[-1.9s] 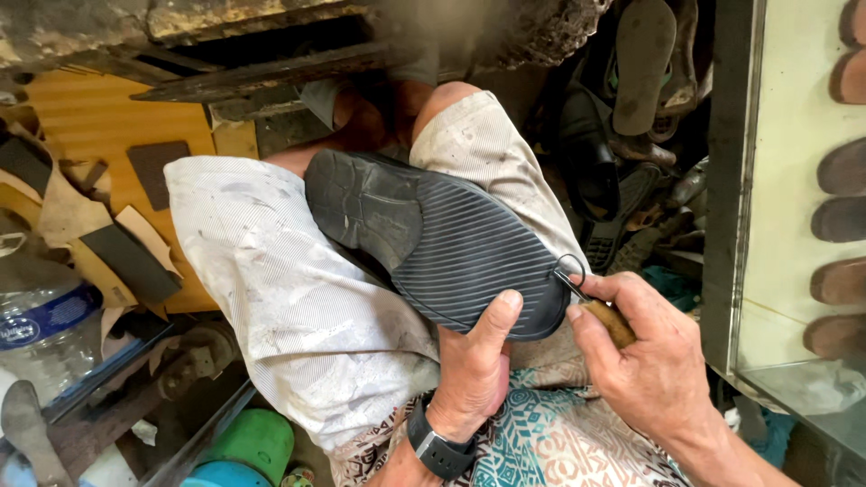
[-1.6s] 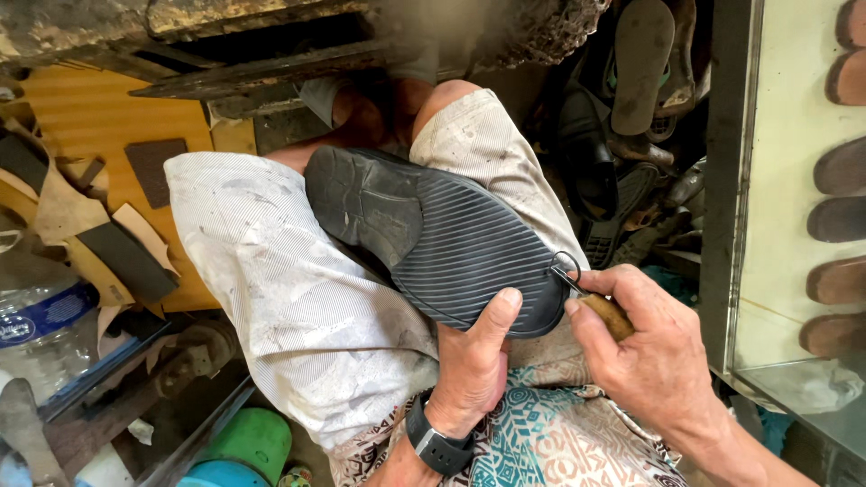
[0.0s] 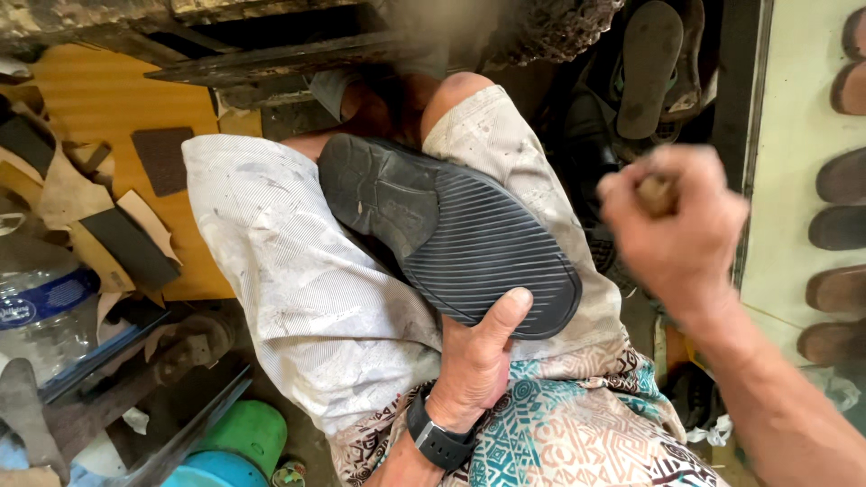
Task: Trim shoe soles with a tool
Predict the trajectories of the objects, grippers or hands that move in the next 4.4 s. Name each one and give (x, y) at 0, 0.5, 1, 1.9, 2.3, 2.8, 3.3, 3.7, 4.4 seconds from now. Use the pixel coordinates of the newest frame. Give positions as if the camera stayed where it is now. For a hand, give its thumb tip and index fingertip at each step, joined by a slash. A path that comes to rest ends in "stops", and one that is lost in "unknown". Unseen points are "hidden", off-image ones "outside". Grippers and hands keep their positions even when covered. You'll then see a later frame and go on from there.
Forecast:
wooden-handled trimming tool: (656, 193) (623, 320) (601, 328) (619, 336) (611, 331) (598, 308) (591, 296) (583, 288) (566, 262)
left hand: (523, 296)/(490, 243) (517, 302)/(489, 256) (521, 304)/(494, 260) (526, 307)/(497, 261) (529, 307)/(501, 258) (524, 299)/(490, 249) stops
right hand: (615, 184)/(637, 179) (604, 330)/(591, 291) (586, 330)/(580, 294) (605, 333)/(606, 296) (591, 329)/(587, 295) (580, 303)/(577, 282) (571, 288)/(569, 268) (565, 282)/(558, 258) (549, 254)/(543, 232)

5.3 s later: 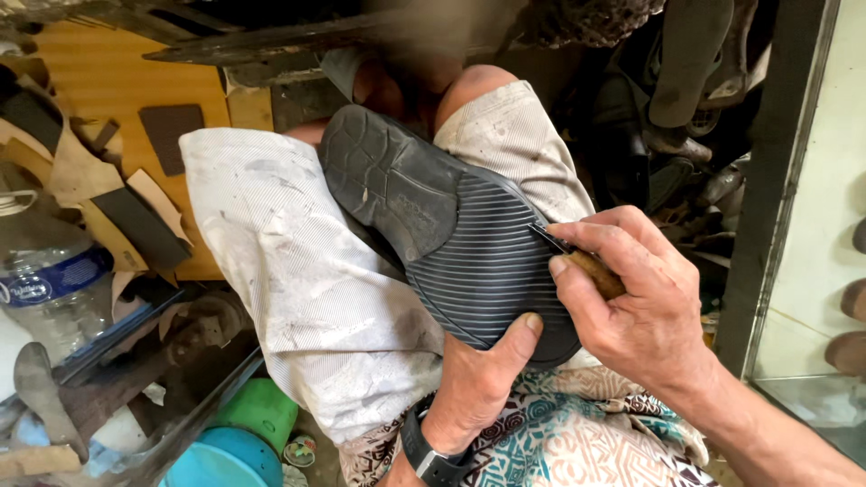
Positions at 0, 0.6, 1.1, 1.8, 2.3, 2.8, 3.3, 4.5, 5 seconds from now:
black shoe with ribbed sole: (444, 234) (484, 298) (477, 299) (469, 281) (470, 277) (473, 285) (474, 280) stops
wooden-handled trimming tool: (582, 262) (636, 341) (630, 362) (623, 336) (621, 328) (625, 354) (614, 345) (606, 332) (616, 344)
left hand: (535, 317)/(502, 255) (582, 407)/(566, 325) (484, 315)/(474, 268) (499, 307)/(473, 255) (501, 302)/(473, 253) (521, 313)/(431, 259) (523, 286)/(448, 243) (510, 288)/(448, 243) (517, 290)/(453, 250)
right hand: (564, 252)/(558, 229) (608, 331)/(601, 303) (610, 354)/(605, 317) (601, 330)/(599, 303) (600, 320)/(601, 297) (598, 347)/(599, 313) (589, 336)/(589, 306) (579, 320)/(585, 299) (589, 341)/(589, 304)

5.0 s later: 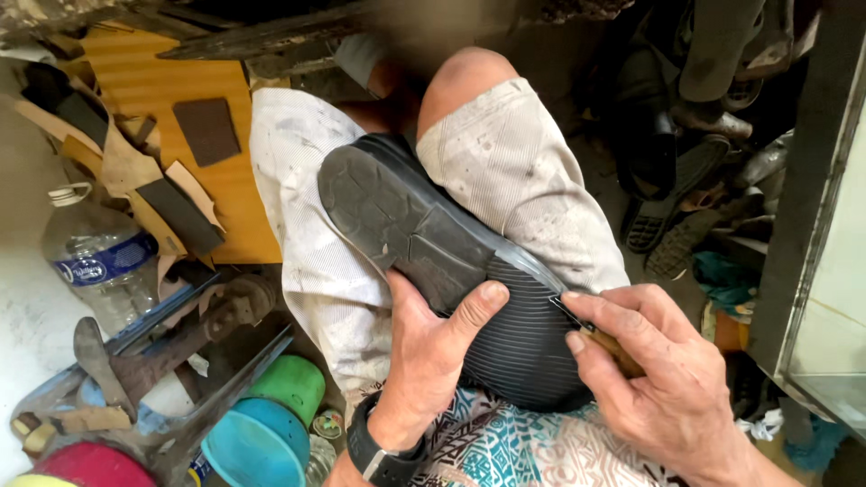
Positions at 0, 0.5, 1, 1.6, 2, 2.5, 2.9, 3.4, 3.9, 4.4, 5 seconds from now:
wooden-handled trimming tool: (601, 340) (589, 324) (588, 318) (587, 316) (580, 306) (593, 317) (663, 313) (602, 269) (640, 281) (609, 270) (655, 263)
left hand: (495, 284)/(443, 243) (489, 277)/(438, 236) (489, 277)/(435, 235) (489, 276)/(431, 239) (482, 272)/(423, 230) (489, 274)/(421, 231) (486, 273)/(418, 227) (484, 275)/(424, 225) stops
right hand: (575, 336)/(575, 298) (567, 312)/(568, 287) (564, 310)/(568, 284) (565, 308)/(569, 284) (559, 299)/(562, 278) (575, 320)/(577, 292) (607, 344)/(634, 269) (571, 274)/(570, 238) (569, 310)/(598, 287) (595, 229)/(583, 247) (666, 282)/(650, 226)

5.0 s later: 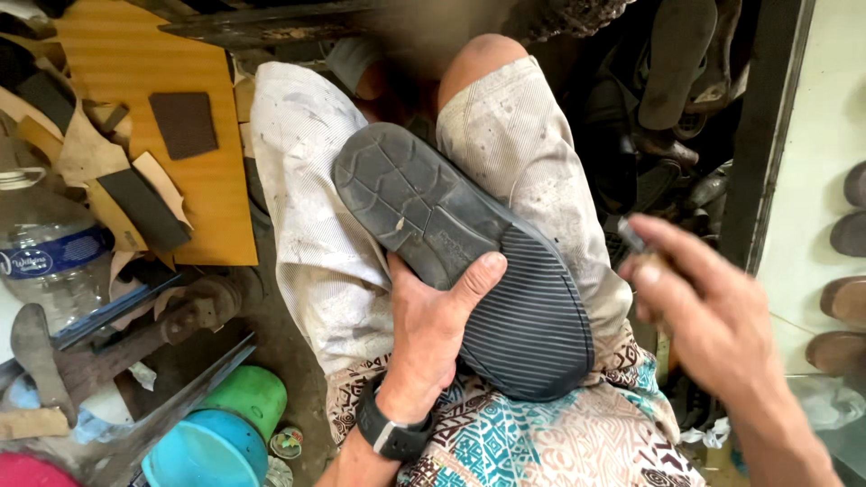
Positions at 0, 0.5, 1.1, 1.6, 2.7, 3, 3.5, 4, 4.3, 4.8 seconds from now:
wooden-handled trimming tool: (644, 256) (600, 308) (595, 309) (587, 300) (580, 289) (578, 286) (566, 276) (555, 269) (545, 263) (782, 219)
left hand: (493, 258)/(425, 207) (490, 252)/(430, 213) (490, 252)/(435, 213) (491, 253)/(435, 207) (490, 254)/(427, 211) (490, 254)/(427, 212) (490, 256)/(430, 214) (489, 256)/(426, 216) (487, 258)/(429, 218) (500, 268)/(436, 222)
right hand: (656, 272)/(639, 223) (580, 313)/(578, 274) (575, 305)/(574, 268) (569, 296)/(571, 270) (564, 280)/(567, 263) (561, 276)/(560, 256) (555, 271)/(552, 248) (551, 262)/(544, 240) (539, 256)/(534, 238) (750, 248)/(754, 206)

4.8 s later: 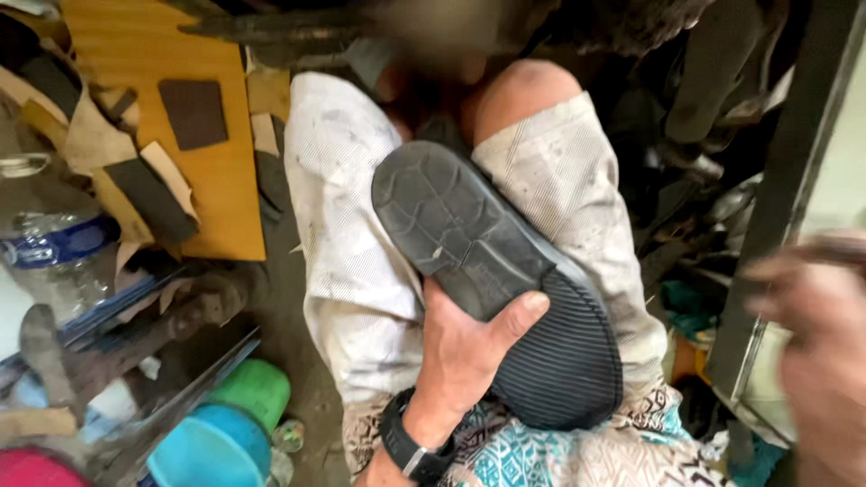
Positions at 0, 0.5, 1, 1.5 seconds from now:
black shoe with ribbed sole: (498, 280) (502, 297) (478, 274) (470, 265)
wooden-handled trimming tool: (819, 252) (687, 292) (700, 257) (686, 250)
left hand: (534, 295)/(462, 237) (548, 355)/(448, 256) (494, 334)/(393, 237) (494, 375)/(398, 297)
right hand: (783, 279)/(788, 235) (696, 265)/(666, 260) (720, 210)/(706, 237) (664, 256)/(669, 216)

